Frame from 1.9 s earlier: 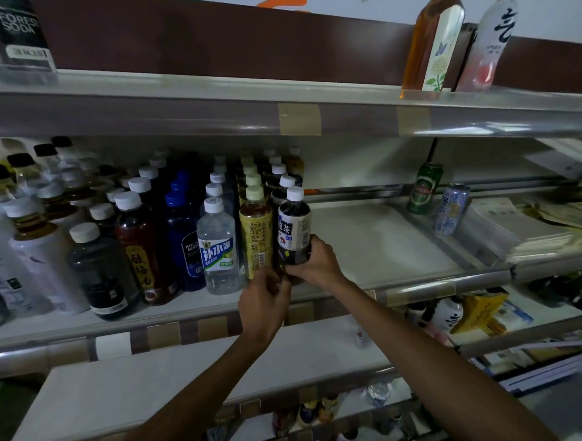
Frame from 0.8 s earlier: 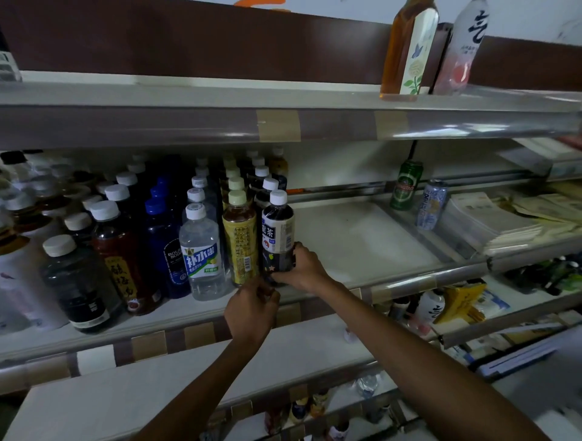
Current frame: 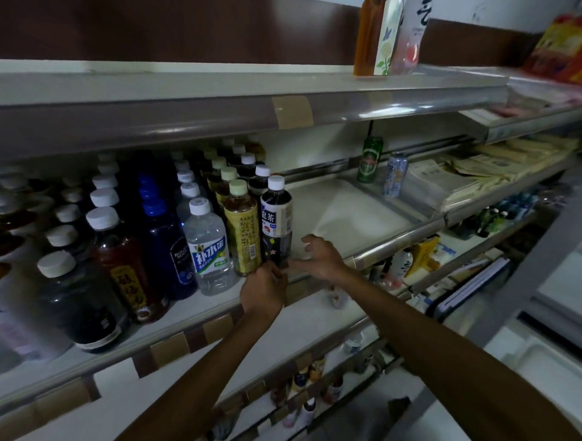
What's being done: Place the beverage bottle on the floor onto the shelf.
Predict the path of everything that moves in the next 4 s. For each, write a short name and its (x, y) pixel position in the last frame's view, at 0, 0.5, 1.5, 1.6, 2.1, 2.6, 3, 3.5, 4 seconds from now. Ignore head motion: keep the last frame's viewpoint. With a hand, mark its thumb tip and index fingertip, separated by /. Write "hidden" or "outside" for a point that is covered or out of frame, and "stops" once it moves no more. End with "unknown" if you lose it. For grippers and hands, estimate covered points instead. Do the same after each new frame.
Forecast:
left hand: (283, 272)/(280, 276) (359, 289)/(352, 297) outside outside outside outside outside outside outside
right hand: (287, 261)/(303, 238) (365, 307)/(373, 295) outside outside outside outside outside outside outside

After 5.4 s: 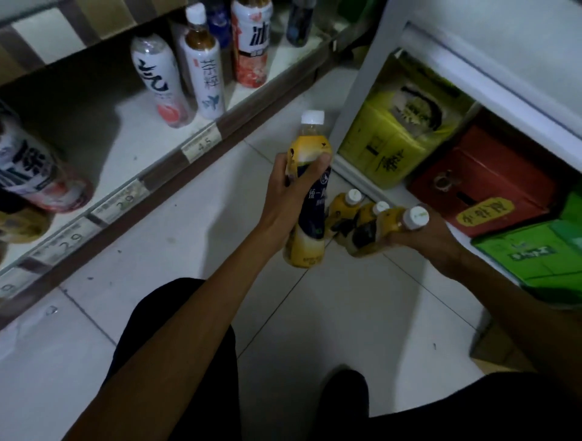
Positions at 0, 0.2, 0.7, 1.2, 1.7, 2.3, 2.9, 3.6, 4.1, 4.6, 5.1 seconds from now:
yellow milk tea bottle with navy label: (308, 193) (318, 198) (332, 202) (432, 253) hidden hidden hidden hidden hidden hidden hidden
yellow milk tea bottle with navy label: (384, 231) (414, 209) (415, 216) (475, 300) hidden hidden hidden hidden hidden hidden hidden
left hand: (323, 162)/(312, 162) (335, 159)/(319, 159) (352, 189)/(337, 188) (433, 282)/(387, 263) unknown
right hand: (377, 244)/(391, 234) (442, 200)/(436, 184) (425, 162)/(395, 179) (435, 286)/(429, 265) unknown

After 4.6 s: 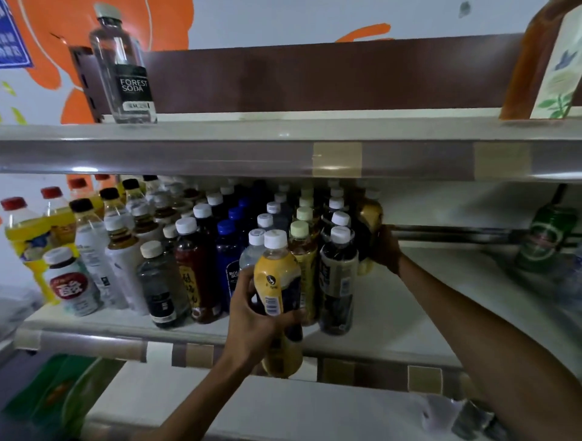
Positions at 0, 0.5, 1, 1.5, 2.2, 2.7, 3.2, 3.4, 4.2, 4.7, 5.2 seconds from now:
yellow milk tea bottle with navy label: (278, 305) (279, 297) (353, 324) (438, 291) (373, 250) (367, 243) (363, 236) stops
left hand: (301, 317)/(276, 274) (306, 310)/(273, 268) (366, 340)/(338, 284) (459, 301)/(422, 260) (360, 344)/(372, 341) (358, 349)/(366, 348) (364, 346)/(371, 329) (369, 352)/(372, 330) (357, 347)/(363, 341) outside outside
right hand: (358, 246)/(371, 229) (354, 256)/(370, 244) (380, 254)/(380, 248) (424, 328)/(416, 295) (363, 272)/(373, 268) (355, 265)/(368, 263) (365, 289)/(388, 270) (373, 300)/(392, 282) (412, 404)/(418, 399) outside outside

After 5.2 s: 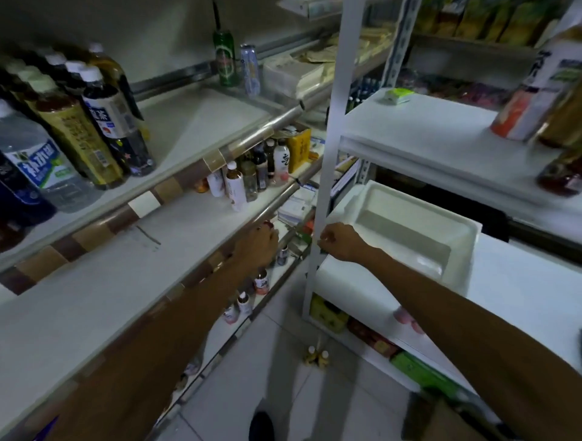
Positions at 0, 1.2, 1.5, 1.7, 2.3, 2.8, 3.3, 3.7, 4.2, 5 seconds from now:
yellow milk tea bottle with navy label: (310, 356) (310, 356) (310, 356) (310, 356) (311, 354) (305, 344) (290, 339) (284, 338) (297, 337) (297, 345)
yellow milk tea bottle with navy label: (323, 359) (323, 359) (323, 359) (323, 359) (323, 359) (323, 359) (322, 359) (319, 353) (325, 343) (322, 347)
left hand: (274, 229)/(270, 242) (294, 384)/(296, 383) (294, 386)/(294, 383) (295, 381)/(294, 377) (313, 367)/(310, 350) (310, 347)/(310, 340) (299, 338)/(295, 331) (291, 334)/(289, 331) (305, 335)/(303, 329) (306, 344)/(304, 342)
right hand: (318, 242)/(324, 242) (332, 384)/(334, 384) (330, 387)/(332, 388) (337, 378)/(339, 382) (348, 364)/(353, 369) (339, 364)/(343, 362) (321, 371)/(322, 349) (319, 361)/(318, 355) (322, 332)/(319, 329) (310, 340)/(314, 341)

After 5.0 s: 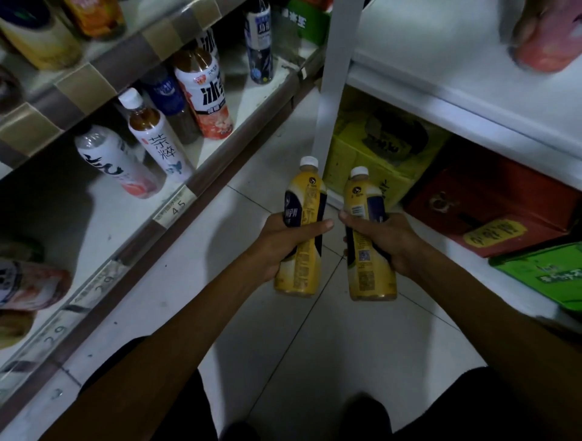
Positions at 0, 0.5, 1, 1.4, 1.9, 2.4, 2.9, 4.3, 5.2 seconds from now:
yellow milk tea bottle with navy label: (302, 229) (315, 343) hidden hidden hidden hidden hidden hidden hidden
yellow milk tea bottle with navy label: (367, 236) (374, 348) (556, 415) hidden hidden hidden hidden hidden hidden
left hand: (329, 228)/(323, 223) (361, 336)/(334, 312) unknown
right hand: (339, 217)/(347, 222) (349, 327)/(362, 329) (408, 338)/(482, 320) unknown

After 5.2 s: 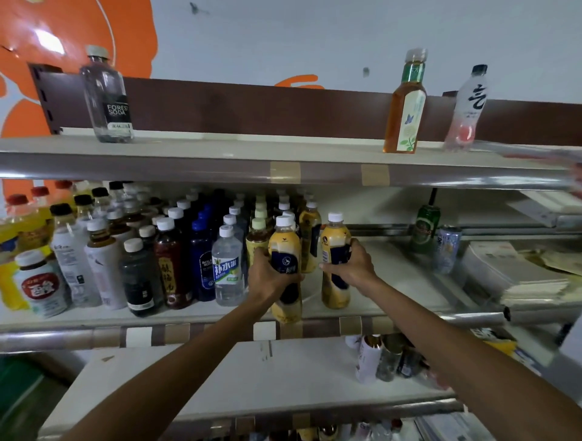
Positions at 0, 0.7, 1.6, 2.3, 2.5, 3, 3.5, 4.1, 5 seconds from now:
yellow milk tea bottle with navy label: (285, 269) (279, 260) (324, 271) (326, 265) (323, 263) (319, 261) (315, 258) stops
yellow milk tea bottle with navy label: (335, 261) (315, 245) (318, 221) stops
left hand: (302, 276)/(273, 253) (297, 268)/(265, 240) (343, 277)/(310, 250) (342, 269)/(317, 259) (335, 274)/(311, 258) (324, 278)/(315, 283) (316, 275)/(310, 279) (313, 282)/(307, 287) (295, 281)/(286, 284)
right hand: (319, 267)/(339, 248) (300, 242)/(312, 241) (346, 281)/(334, 275) (326, 288)/(326, 275) (325, 286)/(324, 275) (323, 287)/(322, 272) (316, 284)/(319, 267) (313, 284)/(319, 270) (315, 293)/(318, 274)

